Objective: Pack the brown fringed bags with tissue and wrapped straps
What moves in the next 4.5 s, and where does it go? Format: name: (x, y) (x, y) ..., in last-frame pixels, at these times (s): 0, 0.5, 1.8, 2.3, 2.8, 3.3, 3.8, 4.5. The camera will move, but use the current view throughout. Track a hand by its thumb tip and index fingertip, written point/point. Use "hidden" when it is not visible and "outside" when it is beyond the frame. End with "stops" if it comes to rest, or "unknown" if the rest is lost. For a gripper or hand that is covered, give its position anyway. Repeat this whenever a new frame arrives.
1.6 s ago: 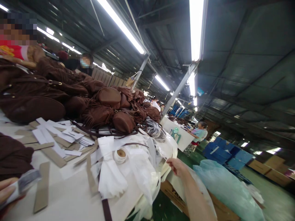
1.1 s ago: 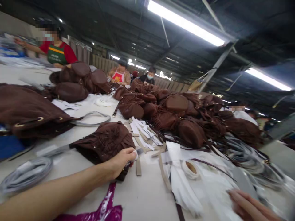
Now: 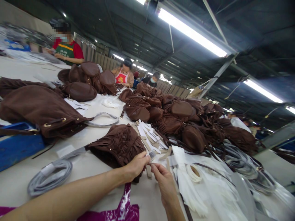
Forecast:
coiled strap in translucent wrap: (151, 157) (153, 161) (162, 182) (159, 192) (160, 202) (159, 205) (159, 198) (161, 198)
left hand: (151, 158)/(149, 162) (152, 159)/(150, 165) (157, 186)/(158, 183) (156, 193)/(152, 199) (156, 197)/(164, 191) (162, 196)/(162, 189) (157, 186)/(159, 181) unknown
right hand: (152, 164)/(150, 167) (155, 166)/(155, 169) (166, 187)/(166, 194) (164, 200)/(164, 199) unknown

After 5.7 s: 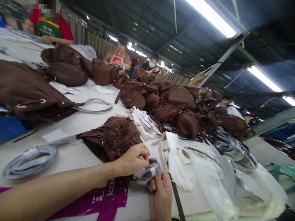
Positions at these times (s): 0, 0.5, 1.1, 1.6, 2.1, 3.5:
brown fringed bag: (114, 138) (114, 138) (114, 138) (108, 127) (99, 122) (108, 127)
coiled strap in translucent wrap: (148, 172) (151, 163) (146, 157) (131, 122) (130, 137) (130, 137)
left hand: (146, 164)/(145, 165) (148, 178)/(151, 173) (94, 155)/(107, 126) (81, 133)/(91, 125) (97, 129)/(102, 139) (98, 149)/(98, 159)
right hand: (158, 172)/(155, 173) (153, 168)/(150, 171) (152, 155)/(150, 159) (131, 122)/(128, 120) (99, 133)/(95, 134) (105, 141)/(91, 135)

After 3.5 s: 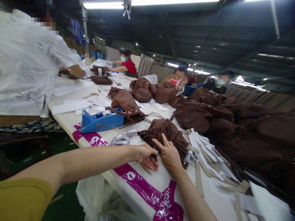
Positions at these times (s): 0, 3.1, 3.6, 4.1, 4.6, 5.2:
white tissue sheet: hidden hidden (125, 212) (153, 179) (162, 163) (153, 157)
left hand: (156, 153)/(157, 161) (157, 157)/(155, 160) (158, 151)/(157, 157) (159, 143)/(162, 150) (160, 145)/(160, 145) (161, 147)/(156, 143)
right hand: (162, 149)/(153, 139) (116, 214)/outside (135, 215)/(137, 209) (158, 182)/(162, 183) (157, 167)/(163, 168) (154, 155)/(155, 155)

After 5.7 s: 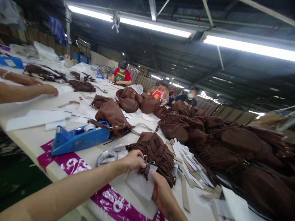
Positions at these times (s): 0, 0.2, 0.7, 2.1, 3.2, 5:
brown fringed bag: (154, 155) (154, 154) (154, 156) (152, 157) (146, 152) (155, 158)
left hand: (145, 168)/(144, 160) (145, 169)/(143, 164) (143, 173)/(141, 167) (149, 174)/(142, 175) (147, 186)/(147, 174) unknown
right hand: (149, 171)/(144, 170) (144, 173)/(142, 171) (141, 174)/(141, 172) (141, 173)/(143, 177) (148, 168)/(147, 175) unknown

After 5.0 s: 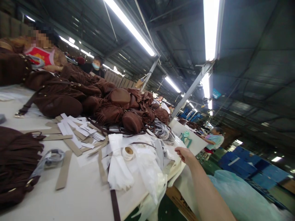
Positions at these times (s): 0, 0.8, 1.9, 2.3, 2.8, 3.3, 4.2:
brown fringed bag: (17, 165) outside (1, 169) outside outside outside outside
right hand: (177, 147)/(178, 146) outside unknown

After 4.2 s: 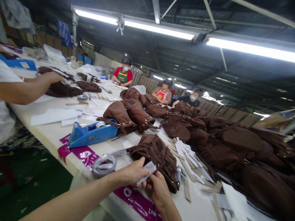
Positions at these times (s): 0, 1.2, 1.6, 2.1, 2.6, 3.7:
brown fringed bag: (156, 157) (161, 161) (156, 154) (161, 157) (158, 155) (155, 153)
white tissue sheet: (147, 172) (148, 176) (147, 184) (158, 172) stops
left hand: (151, 173)/(149, 168) (144, 148)/(144, 154) (156, 170)/(154, 181) (139, 158)/(145, 154) (140, 147)/(142, 148) (137, 151)/(135, 150)
right hand: (145, 172)/(148, 175) (186, 189)/(182, 188) (158, 168)/(151, 151) (174, 181)/(172, 172) (181, 173)/(174, 163) (173, 170)/(171, 174)

